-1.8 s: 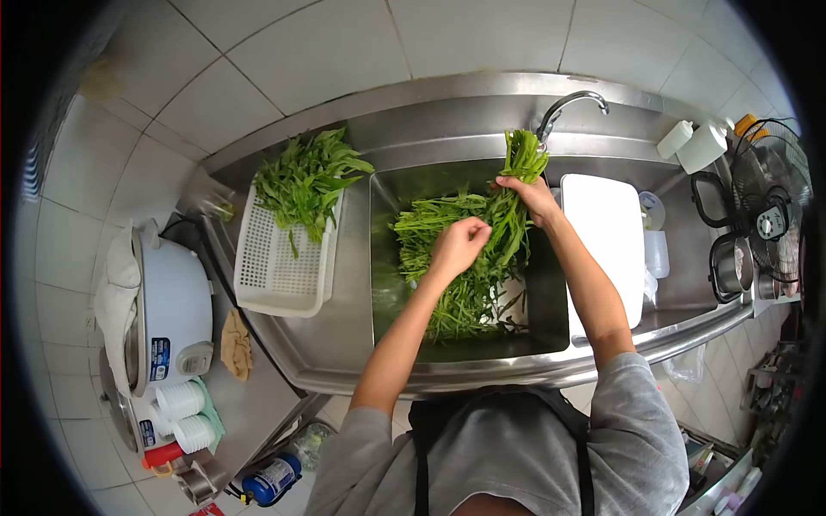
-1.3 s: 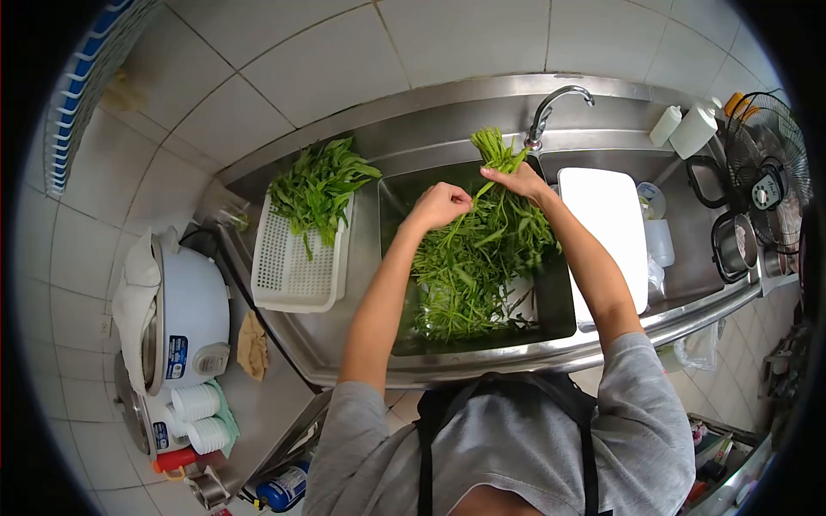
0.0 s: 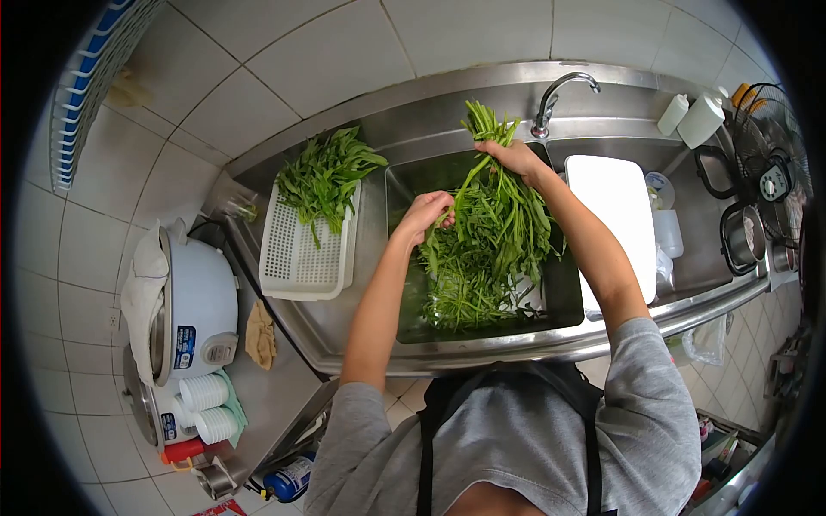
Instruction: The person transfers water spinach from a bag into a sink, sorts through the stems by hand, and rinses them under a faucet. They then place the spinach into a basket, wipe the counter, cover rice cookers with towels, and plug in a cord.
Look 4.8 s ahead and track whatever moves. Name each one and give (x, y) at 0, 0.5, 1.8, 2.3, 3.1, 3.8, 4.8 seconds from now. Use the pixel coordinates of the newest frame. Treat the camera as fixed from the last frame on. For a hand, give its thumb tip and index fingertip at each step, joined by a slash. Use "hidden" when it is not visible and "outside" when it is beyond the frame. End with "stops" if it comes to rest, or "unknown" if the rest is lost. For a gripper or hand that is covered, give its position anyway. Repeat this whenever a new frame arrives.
bunch of water spinach: (508, 183) (506, 192) (522, 208) (516, 195) (509, 191) (523, 212) (535, 205)
left hand: (450, 200)/(453, 206) (471, 188)/(462, 187) (473, 220)/(478, 226) (470, 216)/(479, 226) (456, 210)/(458, 216) (466, 268)/(451, 266) (458, 246)/(457, 253)
right hand: (478, 145)/(484, 154) (471, 171)/(475, 166) (502, 206)/(505, 203) (494, 170)/(495, 176) (489, 176)/(493, 179) (495, 182)/(499, 187) (510, 173)/(515, 180)

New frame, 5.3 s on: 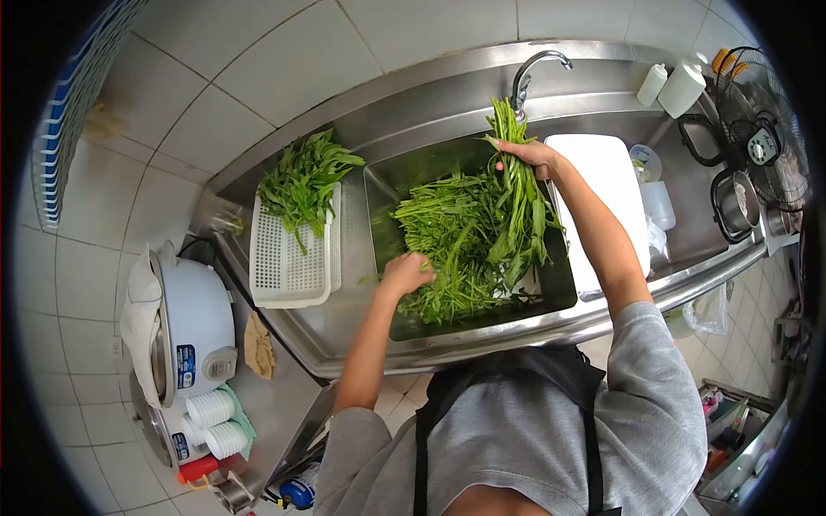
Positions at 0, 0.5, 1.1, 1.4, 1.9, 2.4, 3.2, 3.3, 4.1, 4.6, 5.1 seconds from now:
bunch of water spinach: (520, 183) (498, 189) (493, 187) (497, 188) (497, 192) (497, 190) (512, 180) (504, 181) (490, 190) (518, 182) (498, 190)
left hand: (438, 271)/(429, 269) (485, 227)/(476, 222) (455, 218)/(449, 221) (435, 221)/(432, 224) (440, 225)/(436, 220) (450, 208)/(445, 214) (398, 198)/(403, 202) (421, 193)/(422, 199) (420, 190)/(412, 193) (431, 250)/(422, 244) (469, 225)/(465, 224)
right hand: (495, 143)/(491, 150) (473, 160)/(476, 163) (465, 155)/(464, 159) (463, 156)/(467, 162) (463, 156)/(473, 165) (468, 152)/(479, 166) (478, 146)/(489, 156) (470, 150)/(483, 156) (482, 207)/(477, 180) (497, 153)/(496, 150) (475, 156)/(475, 159)

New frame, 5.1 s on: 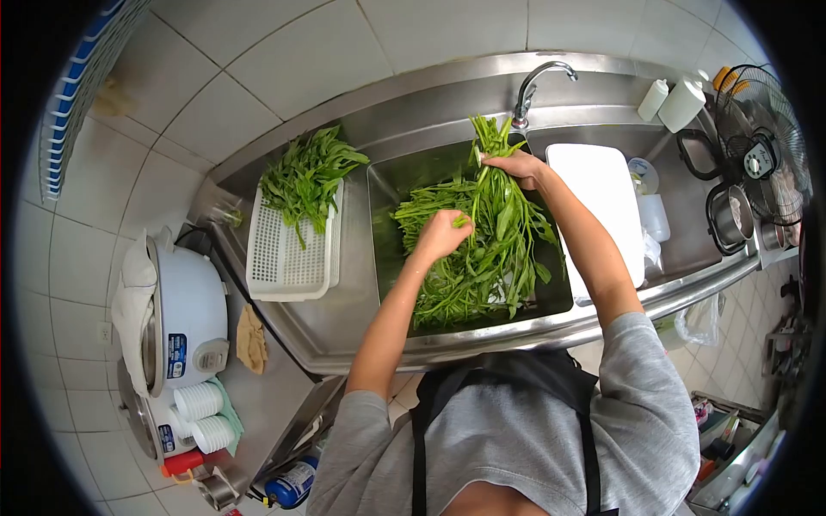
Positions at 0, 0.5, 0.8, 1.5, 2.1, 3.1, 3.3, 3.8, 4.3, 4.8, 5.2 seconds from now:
bunch of water spinach: (501, 193) (500, 185) (506, 185) (486, 198) (514, 190) (482, 189) (486, 190) (484, 190) (492, 196) stops
left hand: (471, 226)/(467, 225) (454, 210)/(461, 217) (462, 230)/(463, 236) (464, 207)/(452, 208) (433, 255)/(420, 252) (477, 227)/(476, 231) (475, 218)/(466, 218) (466, 216)/(460, 218) (461, 206)/(455, 204) (464, 207)/(465, 216) (465, 203)/(467, 213)
right hand: (481, 158)/(479, 162) (473, 149)/(472, 157) (481, 149)/(481, 163) (462, 172)/(462, 177) (497, 166)/(496, 167) (465, 158)/(463, 163) (465, 159)/(466, 163) (469, 163)/(472, 158) (475, 166)/(488, 167) (471, 170)/(468, 171) (460, 170)/(461, 175)

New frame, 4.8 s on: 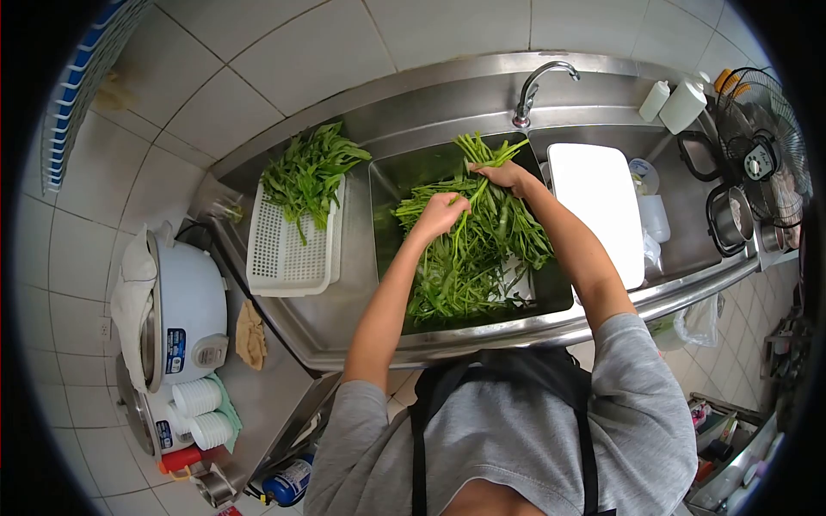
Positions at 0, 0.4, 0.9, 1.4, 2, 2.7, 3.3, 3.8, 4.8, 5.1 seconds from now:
bunch of water spinach: (496, 196) (493, 199) (482, 200) (480, 201) (496, 201) (491, 197) (496, 186) (484, 192) (478, 187) (471, 191)
left hand: (466, 204)/(466, 213) (466, 200)/(469, 210) (443, 192)/(447, 208) (460, 193)/(452, 192) (429, 197)/(427, 199) (492, 222)/(478, 217) (467, 226)/(465, 231) (454, 205)/(466, 208) (452, 203)/(451, 210) (433, 195)/(434, 202)
right hand: (472, 168)/(470, 168) (462, 167)/(463, 172) (458, 167)/(457, 167) (451, 172)/(456, 179) (489, 207)/(491, 185) (469, 176)/(485, 178) (476, 159)/(480, 160) (458, 167)/(464, 169) (455, 161)/(457, 163) (446, 173)/(452, 168)

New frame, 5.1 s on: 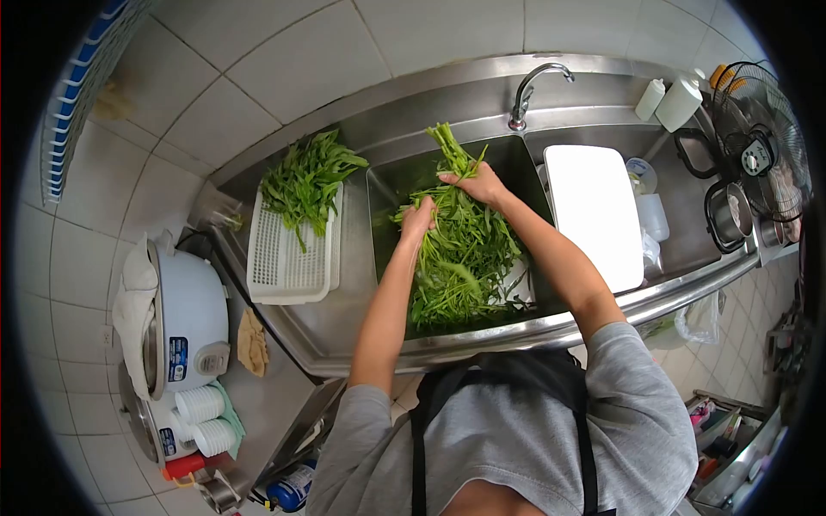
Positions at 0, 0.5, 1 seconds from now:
left hand: (431, 200)/(432, 207) (409, 205)/(420, 217) (453, 207)/(449, 213)
right hand: (443, 178)/(449, 173) (443, 178)/(456, 175) (454, 197)/(456, 197)

